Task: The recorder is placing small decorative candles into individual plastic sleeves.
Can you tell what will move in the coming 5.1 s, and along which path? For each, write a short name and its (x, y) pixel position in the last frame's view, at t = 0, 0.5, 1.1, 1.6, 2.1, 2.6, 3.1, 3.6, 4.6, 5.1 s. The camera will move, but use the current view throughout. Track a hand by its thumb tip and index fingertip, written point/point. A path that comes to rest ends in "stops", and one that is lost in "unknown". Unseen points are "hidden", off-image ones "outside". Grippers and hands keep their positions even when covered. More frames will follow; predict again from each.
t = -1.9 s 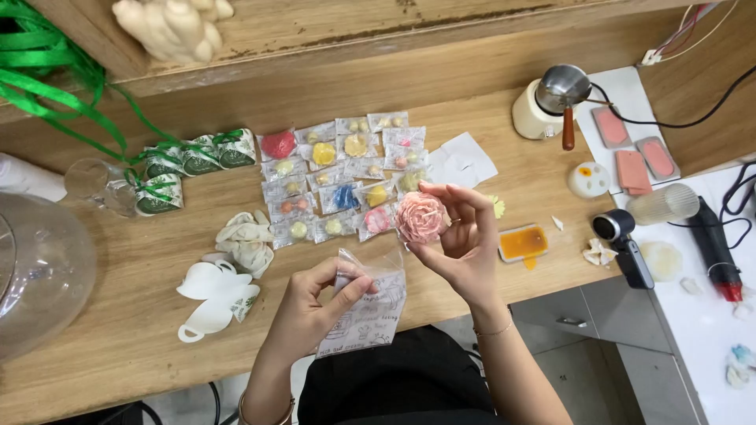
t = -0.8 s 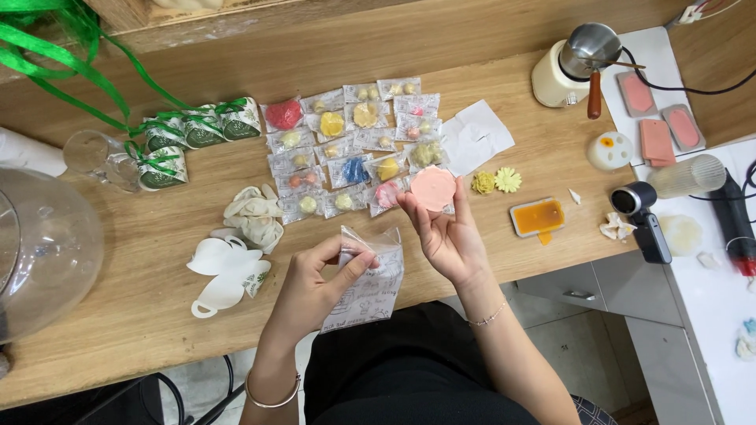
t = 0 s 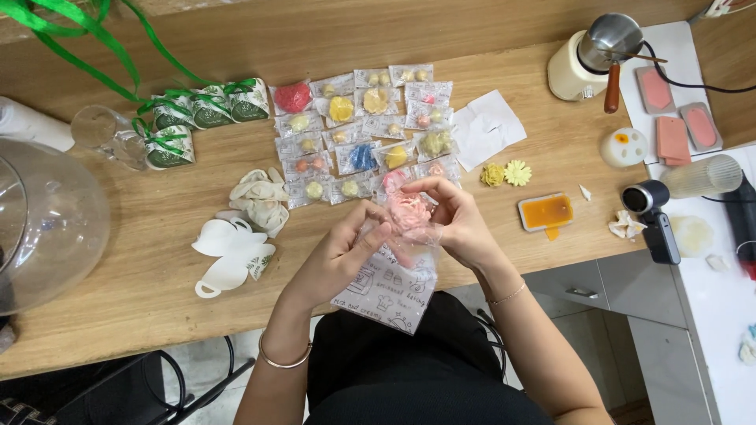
pink rose candle: (409, 213) (409, 238) (401, 243) (400, 246) (410, 231) (402, 220) (401, 225) (392, 233) (437, 232) (427, 236)
printed plastic sleeve: (390, 281) (385, 273) (375, 287) (378, 285) (378, 253) (381, 228) (390, 231) (389, 234) (433, 230) (432, 224)
left hand: (388, 230)/(392, 234) (386, 227)/(382, 232) (387, 265)/(378, 224) (385, 266)/(369, 215) (327, 219)/(369, 216) (382, 230)/(389, 214) (402, 237)/(400, 218) (413, 246)/(408, 226) (410, 258)/(408, 241) (419, 220)/(429, 211)
right hand: (409, 236)/(408, 189) (425, 252)/(406, 212) (414, 259)/(404, 223) (418, 247)/(401, 230) (428, 234)/(416, 216) (461, 217)/(420, 205) (419, 239)/(415, 219) (425, 244)/(414, 232) (472, 209)/(474, 198) (469, 210)/(471, 198)

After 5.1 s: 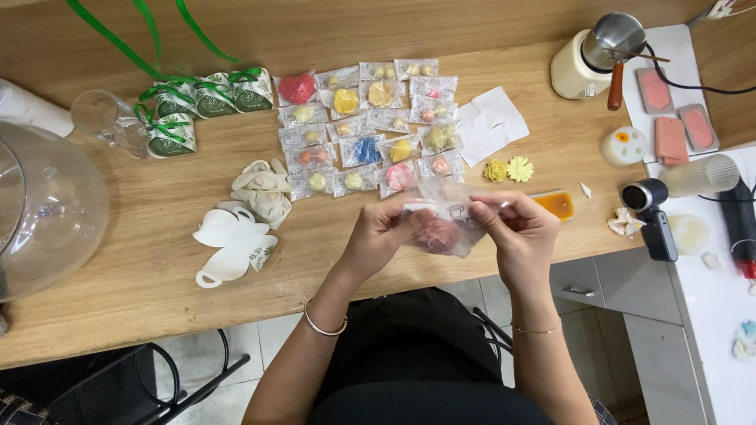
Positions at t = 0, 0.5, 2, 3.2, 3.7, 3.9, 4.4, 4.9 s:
pink rose candle: (435, 234) (414, 236) (324, 281) (284, 211) (269, 209) (297, 216) (284, 189) (284, 189)
printed plastic sleeve: (439, 222) (422, 223) (326, 277) (284, 210) (269, 209) (297, 215) (284, 188) (284, 188)
left hand: (428, 218)/(436, 208) (395, 207)/(418, 219) (336, 290)/(329, 260) (290, 286)/(287, 283) (320, 321)/(317, 315) unknown
right hand: (477, 208)/(478, 196) (463, 218)/(460, 183) (369, 264)/(367, 266) (298, 219)/(297, 217) (290, 215)/(323, 225) (320, 211)/(344, 202) (71, 271)/(84, 265) unknown

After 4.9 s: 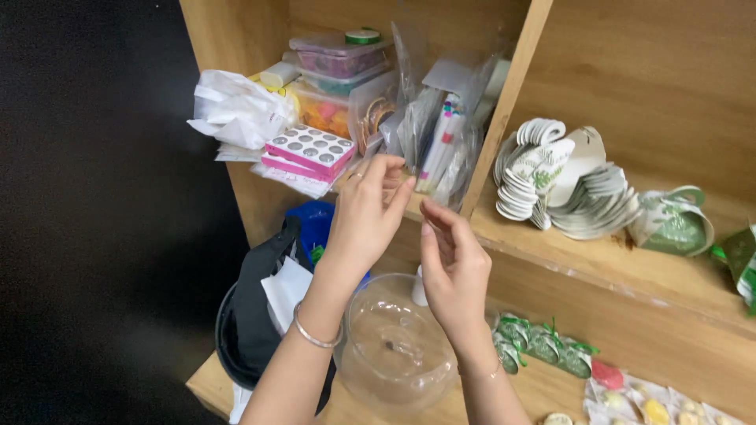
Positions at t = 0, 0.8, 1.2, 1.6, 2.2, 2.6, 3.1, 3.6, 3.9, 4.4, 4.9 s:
printed plastic sleeve: hidden (397, 140) (412, 285) outside outside outside outside outside outside outside outside
left hand: (410, 181)/(399, 166) (359, 158)/(364, 153) (363, 286)/(361, 256) outside outside outside outside outside outside outside outside
right hand: (426, 228)/(430, 203) (418, 176)/(444, 136) (400, 315)/(403, 296) outside outside outside outside outside outside outside outside

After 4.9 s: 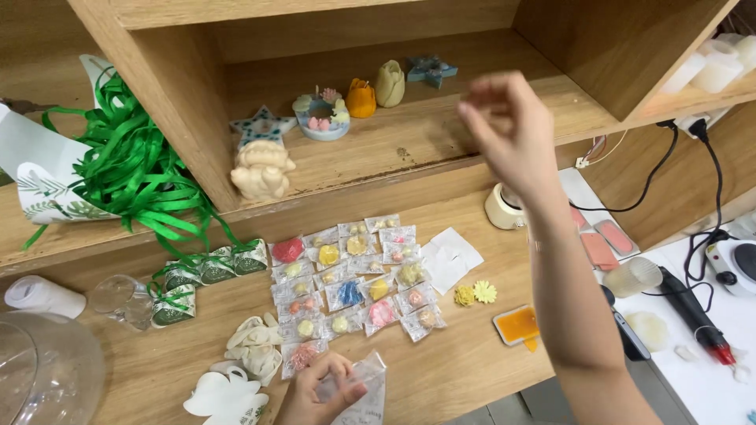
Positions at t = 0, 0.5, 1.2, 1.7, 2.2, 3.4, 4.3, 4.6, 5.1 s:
printed plastic sleeve: (360, 396) (360, 410) outside outside outside outside outside outside outside
blue star candle: (432, 71) (439, 69) (419, 299) (421, 316) (401, 323) (381, 392) (370, 412) (371, 413) (372, 422)
left hand: (361, 391)/(336, 388) (361, 389)/(335, 396) (360, 408)/(338, 416) (347, 417)/outside (349, 416)/outside (371, 405)/(349, 383) (357, 392)/(339, 417) outside/(358, 402) outside/(371, 372)
right hand: (461, 107)/(475, 90) (434, 96)/(471, 82) (430, 331)/(428, 277) (440, 317)/(394, 305) (423, 328)/(387, 319) (397, 393)/(375, 356) (371, 412)/(361, 390) (376, 418)/(373, 407) (378, 415)/(379, 404)

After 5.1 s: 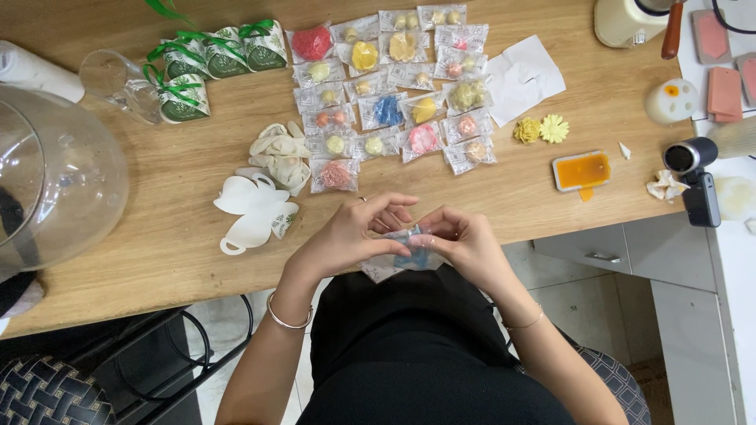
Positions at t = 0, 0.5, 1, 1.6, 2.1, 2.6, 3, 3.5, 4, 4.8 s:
printed plastic sleeve: (399, 256) (405, 260) (427, 211) (440, 209) (444, 241) (458, 224) (440, 216) (411, 234) (382, 251) (371, 182)
blue star candle: (411, 249) (425, 252) (434, 217) (423, 209) (424, 253) (452, 242) (439, 228) (413, 243) (387, 250) (372, 184)
left hand: (407, 255)/(416, 202) (419, 226)/(418, 191) (382, 195)/(388, 183) (433, 237)/(424, 207) (441, 235)/(449, 200) (441, 196)/(437, 217) (419, 191)/(425, 187) (417, 248)/(417, 199) (396, 264)/(389, 238) (329, 238)/(324, 231)
right hand: (417, 244)/(418, 233) (439, 232)/(424, 222) (456, 201)/(443, 192) (458, 205)/(447, 191) (466, 210)/(456, 214) (502, 187)/(501, 186) (466, 205)/(465, 200) (446, 207)/(434, 209) (421, 225)/(426, 226) (392, 182)/(397, 174)

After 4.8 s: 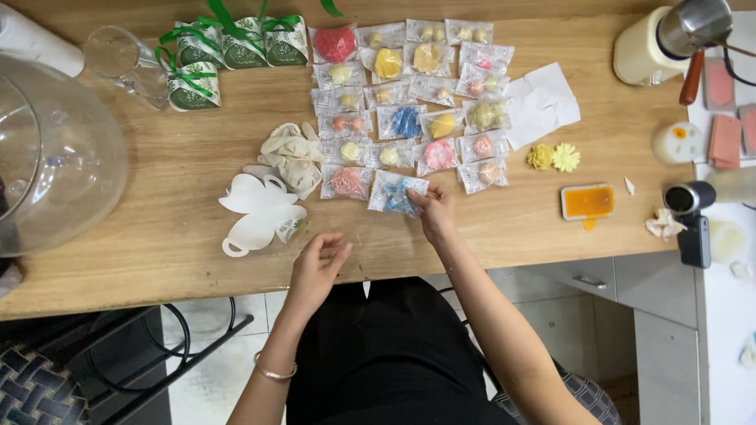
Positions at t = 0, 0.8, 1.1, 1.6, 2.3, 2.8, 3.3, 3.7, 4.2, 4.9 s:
printed plastic sleeve: (398, 194) (330, 211) stops
blue star candle: (399, 196) (333, 212) stops
left hand: (348, 248)/(341, 238) (334, 310)/(326, 305) (319, 316)/(312, 309) (172, 365)/(169, 350) unknown
right hand: (410, 192)/(415, 184) (386, 174)/(398, 171) (408, 127)/(412, 106) unknown

